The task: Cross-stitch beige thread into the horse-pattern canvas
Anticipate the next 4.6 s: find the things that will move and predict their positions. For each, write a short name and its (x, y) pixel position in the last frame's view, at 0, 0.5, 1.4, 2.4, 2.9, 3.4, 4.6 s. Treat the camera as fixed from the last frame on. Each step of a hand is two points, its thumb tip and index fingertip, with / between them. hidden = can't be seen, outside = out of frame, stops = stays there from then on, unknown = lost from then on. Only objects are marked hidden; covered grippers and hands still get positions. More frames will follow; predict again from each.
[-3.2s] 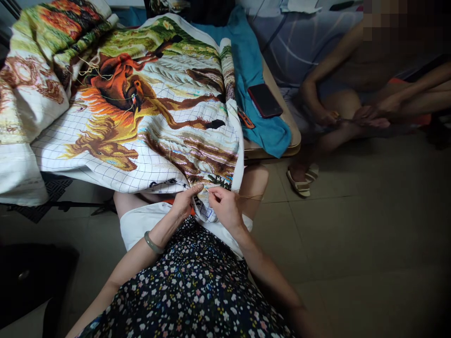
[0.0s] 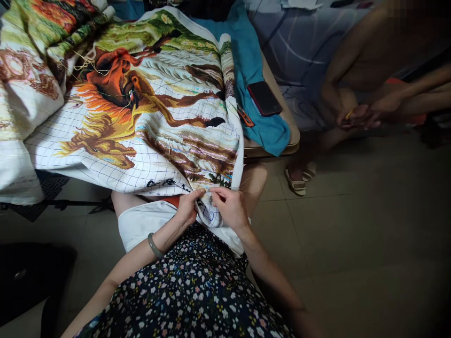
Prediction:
needle with beige thread: (209, 190) (209, 190) (205, 193) (211, 183) (219, 186) (227, 188) (207, 192)

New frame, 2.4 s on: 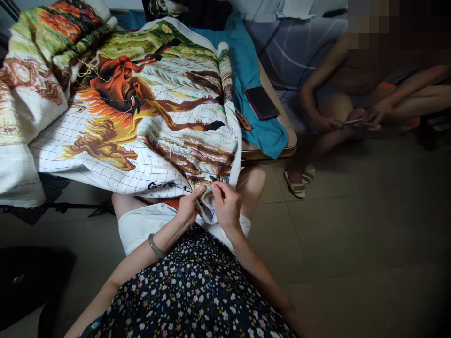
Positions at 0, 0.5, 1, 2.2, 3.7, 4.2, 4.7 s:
needle with beige thread: (211, 185) (218, 187) (227, 190) (207, 194) (208, 183) hidden hidden

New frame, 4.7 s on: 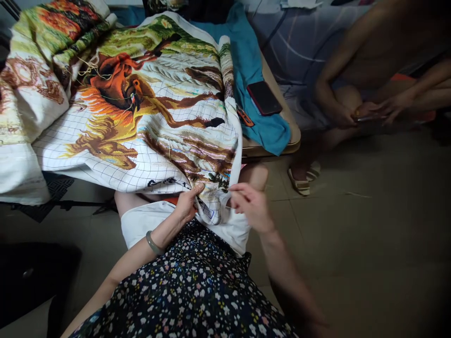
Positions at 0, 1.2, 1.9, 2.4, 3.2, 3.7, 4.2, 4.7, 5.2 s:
needle with beige thread: hidden (206, 192) (205, 192) (205, 192) (204, 192) (227, 182) (308, 194) (209, 189) (209, 190)

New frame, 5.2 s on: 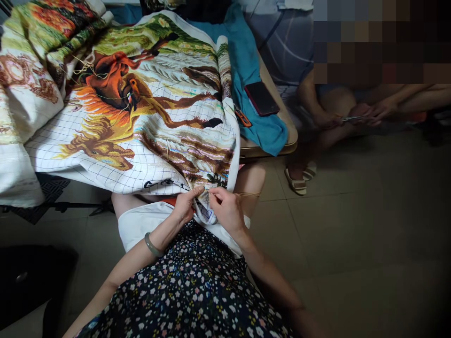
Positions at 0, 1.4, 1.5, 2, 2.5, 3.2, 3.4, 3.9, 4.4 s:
needle with beige thread: (207, 191) (203, 192) (203, 192) (225, 182) (218, 185) (208, 190) stops
right hand: (211, 194)/(207, 193) (205, 193)/(206, 194) (206, 192)/(208, 194) (226, 179)/(221, 182) unknown

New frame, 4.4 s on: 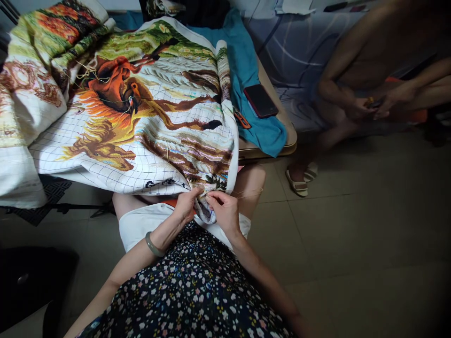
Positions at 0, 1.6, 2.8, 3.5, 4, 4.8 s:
needle with beige thread: (205, 193) (265, 193) (208, 192) (206, 194) (205, 194) (208, 197)
right hand: (208, 196)/(205, 195) (291, 180)/(267, 181) (214, 198)/(208, 194) (209, 197)/(207, 196) (209, 197)/(206, 196) (213, 200)/(211, 202)

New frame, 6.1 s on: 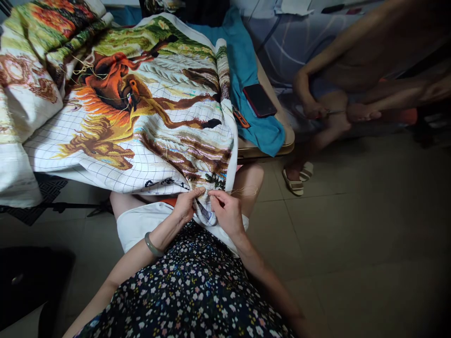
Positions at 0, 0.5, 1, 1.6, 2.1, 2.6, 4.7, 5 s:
needle with beige thread: (208, 192) (207, 191) (205, 192) (204, 192) (205, 192) (205, 192) (313, 180) (207, 192)
right hand: (212, 197)/(207, 194) (212, 196)/(206, 194) (207, 196)/(206, 195) (208, 196)/(205, 195) (208, 195)/(204, 195) (208, 194)/(205, 195) (318, 163)/(319, 162) (211, 198)/(207, 195)

